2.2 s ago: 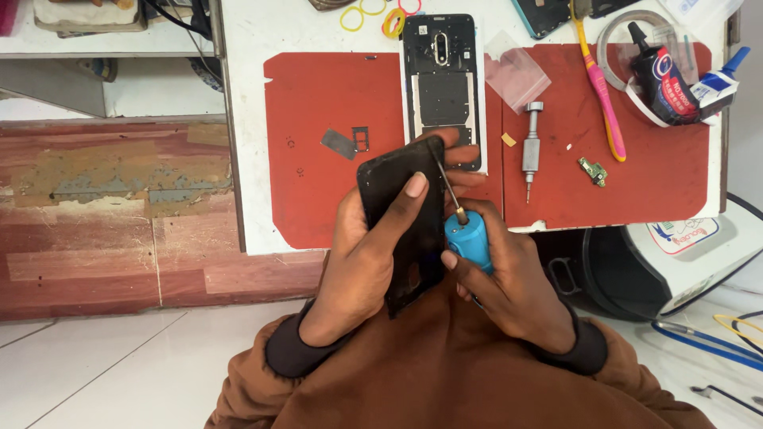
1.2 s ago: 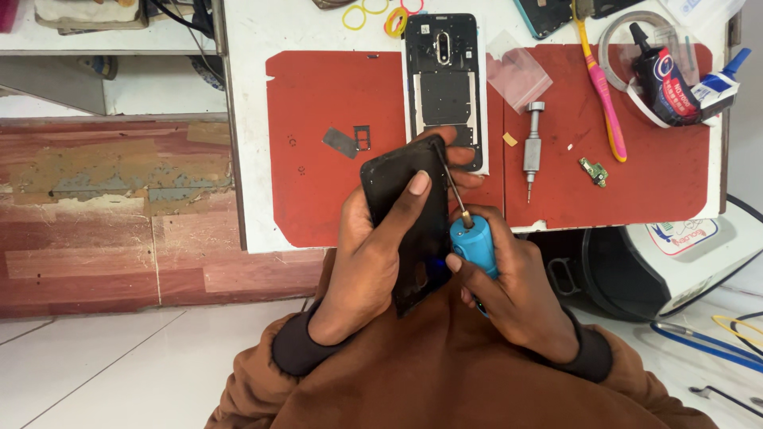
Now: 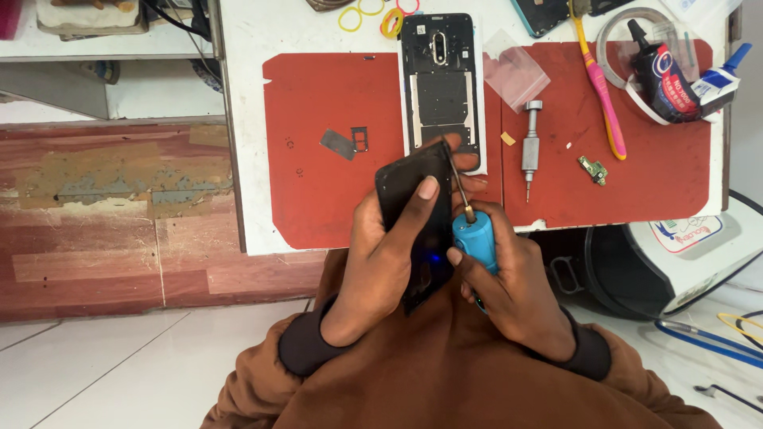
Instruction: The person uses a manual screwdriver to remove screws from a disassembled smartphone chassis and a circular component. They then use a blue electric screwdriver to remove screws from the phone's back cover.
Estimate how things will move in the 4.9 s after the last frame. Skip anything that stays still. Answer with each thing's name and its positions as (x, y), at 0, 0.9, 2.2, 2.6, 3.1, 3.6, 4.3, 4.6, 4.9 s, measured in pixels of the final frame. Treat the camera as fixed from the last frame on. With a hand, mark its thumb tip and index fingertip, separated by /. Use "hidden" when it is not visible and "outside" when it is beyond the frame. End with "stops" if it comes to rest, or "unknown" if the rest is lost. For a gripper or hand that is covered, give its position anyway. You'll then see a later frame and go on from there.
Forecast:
black phone back cover: (420, 226) (402, 219) (422, 241) (416, 241) (419, 244) (413, 255) (412, 242) stops
blue electric screwdriver: (476, 244) (473, 258) (487, 247) (483, 252) (487, 251) (524, 230) (525, 228) (522, 227) (513, 231)
left hand: (430, 181)/(457, 145) (407, 165)/(434, 129) (438, 182)/(472, 163) (436, 188)/(466, 174) (440, 190)/(471, 181) (444, 201)/(472, 193) (453, 198)/(476, 191) (448, 193)/(472, 189) (458, 203)/(481, 200)
right hand: (451, 250)/(455, 212) (452, 269)/(450, 239) (464, 261)/(463, 210) (463, 271)/(459, 224) (469, 272)/(466, 233) (503, 251)/(506, 205) (512, 254)/(508, 203) (509, 253)/(507, 206) (504, 258)/(498, 211)

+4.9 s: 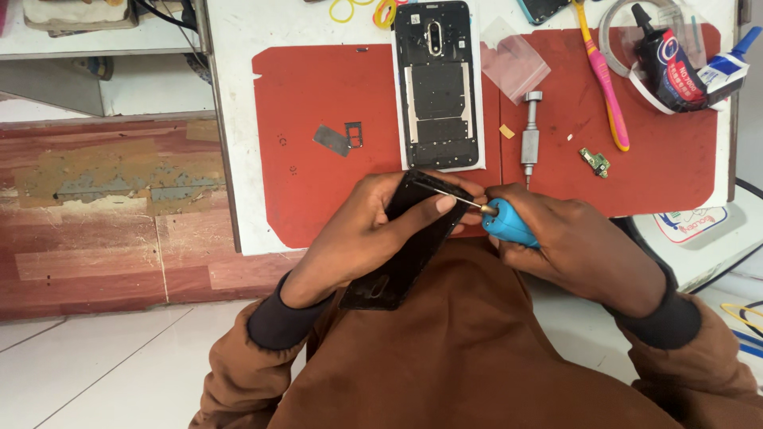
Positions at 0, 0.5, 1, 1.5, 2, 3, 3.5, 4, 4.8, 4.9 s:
black phone back cover: (408, 241) (407, 243) (413, 242) (426, 244) (424, 232) (429, 231) (431, 228) (430, 223) (426, 219) (426, 219)
blue electric screwdriver: (510, 224) (504, 225) (508, 224) (527, 222) (544, 220) (515, 227) (500, 234) (494, 236) stops
left hand: (451, 198)/(475, 193) (450, 197)/(476, 193) (457, 194)/(481, 190) (472, 200)/(496, 193) (462, 182)/(488, 174) (463, 185)/(485, 164) (459, 180)/(477, 148) (456, 173)/(471, 139) (447, 166)/(457, 131) (448, 167)/(456, 133)
right hand: (501, 252)/(494, 205) (493, 252)/(488, 207) (495, 249)/(491, 205) (513, 250)/(509, 203) (526, 248)/(524, 191) (506, 250)/(500, 214) (481, 252)/(489, 211) (476, 252)/(482, 216) (470, 250)/(480, 220) (469, 249)/(480, 222)

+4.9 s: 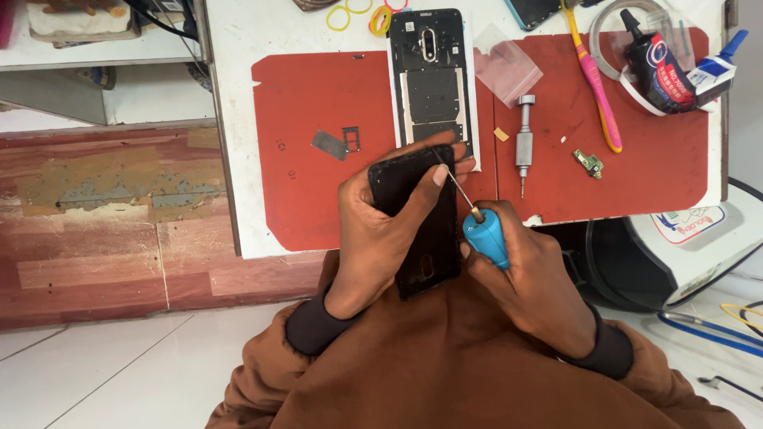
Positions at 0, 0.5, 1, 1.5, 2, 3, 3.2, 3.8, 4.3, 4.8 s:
black phone back cover: (421, 220) (418, 220) (430, 240) (420, 237) (421, 241) (329, 195) (313, 171) (323, 168) stops
blue electric screwdriver: (486, 238) (486, 239) (492, 232) (493, 231) (493, 230) (549, 213) (529, 223) (489, 286) (511, 300) (532, 324)
left hand: (441, 169)/(449, 137) (438, 169)/(443, 138) (460, 193)/(475, 170) (450, 193)/(466, 166) (454, 197)/(477, 172) (329, 133)/(319, 104) (292, 103)/(268, 76) (410, 285)/(444, 247) (404, 321)/(408, 283) (399, 334)/(388, 317)
right hand: (465, 251)/(475, 224) (466, 251)/(476, 225) (474, 252)/(478, 213) (475, 252)/(479, 209) (479, 256)/(480, 217) (526, 200)/(530, 150) (537, 186)/(506, 173) (462, 274)/(468, 291) (479, 314)/(464, 295) (512, 343)/(489, 313)

